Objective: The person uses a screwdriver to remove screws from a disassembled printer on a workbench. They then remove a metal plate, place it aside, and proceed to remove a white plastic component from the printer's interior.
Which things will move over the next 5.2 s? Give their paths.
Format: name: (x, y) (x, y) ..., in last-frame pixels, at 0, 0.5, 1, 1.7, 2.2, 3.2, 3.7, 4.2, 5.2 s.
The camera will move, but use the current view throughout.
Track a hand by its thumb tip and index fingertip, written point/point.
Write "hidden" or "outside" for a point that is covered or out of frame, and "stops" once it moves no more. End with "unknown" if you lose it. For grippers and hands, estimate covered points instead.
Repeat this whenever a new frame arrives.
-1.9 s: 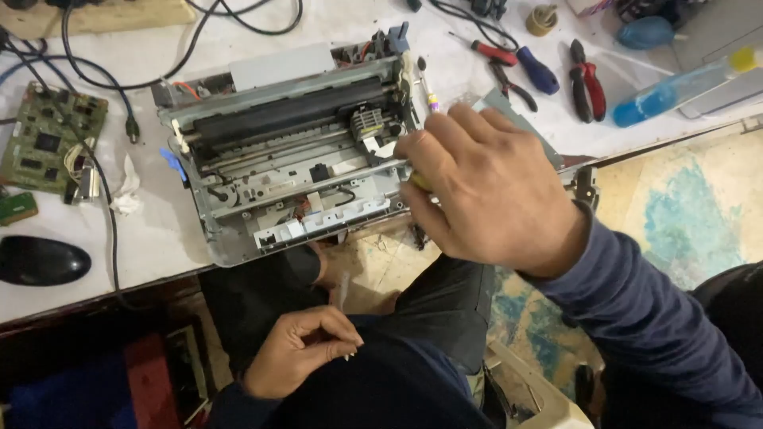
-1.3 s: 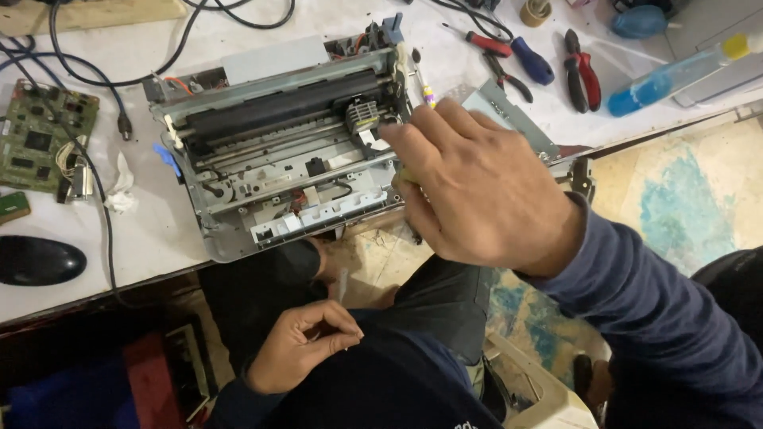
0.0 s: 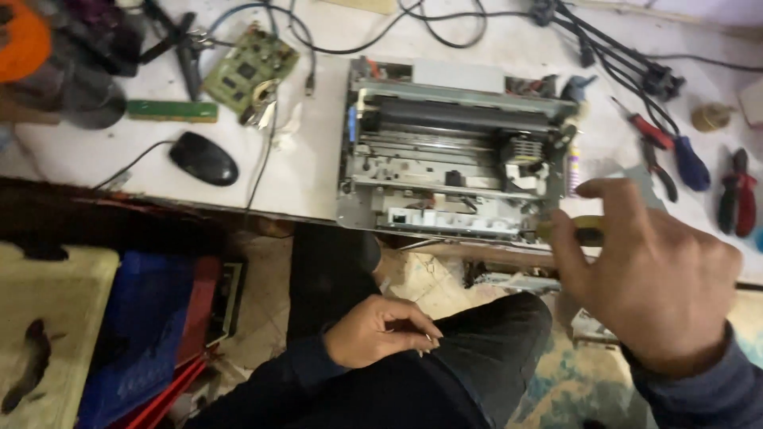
yellow-handled screwdriver: (560, 231) (649, 226) (611, 263) (545, 325) (523, 336) (382, 199) (383, 201) (385, 210) hidden
small metal screw: (428, 338) (400, 334) (400, 311) (401, 274) (393, 277) hidden hidden hidden hidden
left hand: (430, 343)/(439, 334) (416, 325)/(420, 321) (391, 266)/(398, 263) (393, 273)/(406, 270) (385, 278)/(397, 270) (322, 290)/(280, 309) (317, 271)/(311, 228) (351, 255)/(342, 207) (382, 216)/(399, 198)
right hand: (549, 202)/(601, 204) (669, 224)/(690, 213) unknown

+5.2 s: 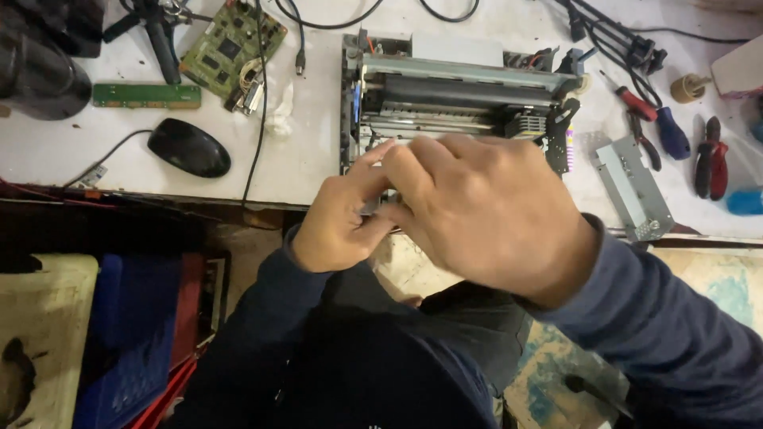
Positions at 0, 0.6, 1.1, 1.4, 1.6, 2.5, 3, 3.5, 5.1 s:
yellow-handled screwdriver: hidden (412, 187) hidden hidden hidden outside outside outside hidden
left hand: (401, 200)/(419, 180) (362, 189)/(360, 152) (334, 169)/(328, 140) (335, 168)/(328, 141) (334, 169)/(328, 141) (331, 168)/(326, 151) (335, 197)/(314, 140) (602, 281)/(605, 265) (618, 270)/(623, 264)
right hand: (382, 194)/(409, 176) (390, 188)/(404, 159) (359, 206)/(392, 163) (382, 182)/(405, 183) (392, 192)/(406, 187) outside outside outside unknown

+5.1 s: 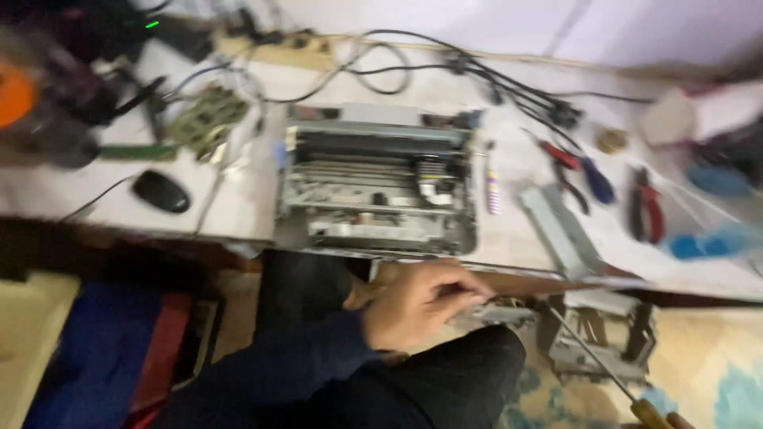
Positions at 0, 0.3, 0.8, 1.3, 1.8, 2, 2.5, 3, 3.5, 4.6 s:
yellow-handled screwdriver: hidden (489, 308) (444, 280) (448, 284) (434, 284) (416, 277) (258, 197) (237, 167) (244, 171) (229, 172)
small metal screw: hidden (257, 240) (273, 211) (282, 211) (279, 213) (277, 210) stops
left hand: (478, 292)/(486, 287) (254, 239)/(259, 234) (267, 213)/(270, 214) (274, 214)/(276, 211) (277, 216)/(276, 212) (276, 215)/(274, 212) (268, 210)/(274, 207) (274, 216)/(269, 211) stops

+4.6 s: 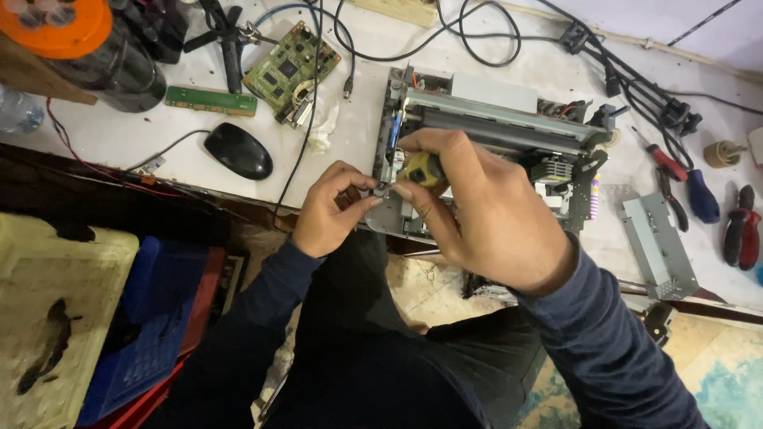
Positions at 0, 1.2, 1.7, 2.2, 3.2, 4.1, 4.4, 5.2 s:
yellow-handled screwdriver: (420, 170) (418, 177) (423, 181) (423, 184) (426, 187) (436, 186) (433, 182) (436, 178)
right hand: (401, 190)/(414, 142) (383, 181)/(414, 157) (386, 183)/(419, 161) (386, 187)/(417, 165) (390, 187)/(423, 170) (402, 186)/(431, 168) (400, 182)/(431, 162) (397, 178)/(430, 158)

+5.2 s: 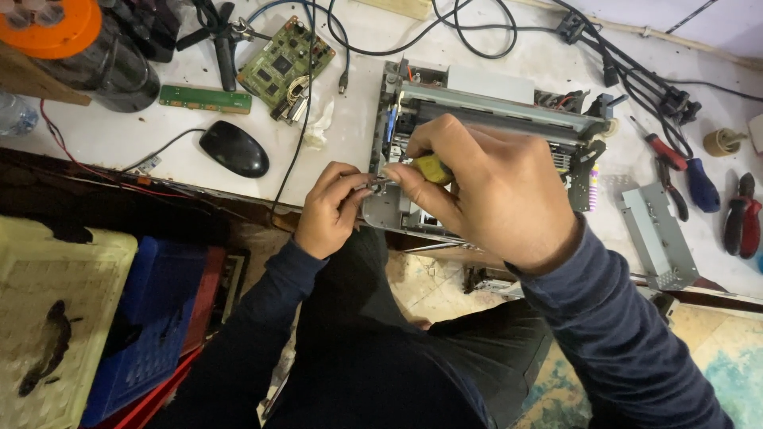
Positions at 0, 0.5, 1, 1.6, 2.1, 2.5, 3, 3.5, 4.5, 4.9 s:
yellow-handled screwdriver: (430, 169) (426, 171) (419, 175) (419, 170) (421, 174) (423, 174) (421, 172) (408, 161) (403, 120) (394, 150)
right hand: (391, 171)/(423, 149) (386, 172)/(421, 150) (380, 178)/(413, 155) (382, 169)/(413, 150) (383, 172)/(414, 149) (384, 171)/(416, 149) (382, 169)/(413, 150) (377, 152)/(409, 145) (395, 114)/(402, 91) (343, 149)/(398, 124)

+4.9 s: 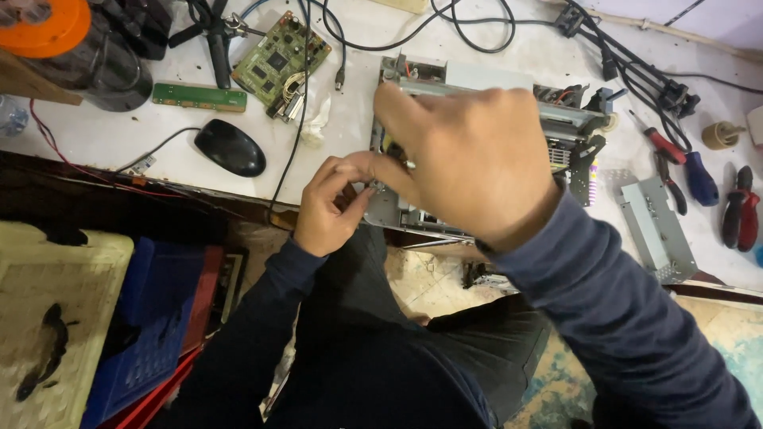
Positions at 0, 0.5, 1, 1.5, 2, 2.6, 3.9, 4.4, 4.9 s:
yellow-handled screwdriver: (395, 148) (390, 171) (410, 143) (392, 140) hidden hidden hidden (391, 153) (394, 163)
right hand: (343, 147)/(399, 121) (381, 166)/(402, 145) (405, 136)/(419, 115) (387, 142)/(403, 117) (379, 138)/(402, 131) (363, 160)/(393, 150) (388, 150)/(404, 153) (384, 150)/(398, 140) (378, 139)/(405, 141)

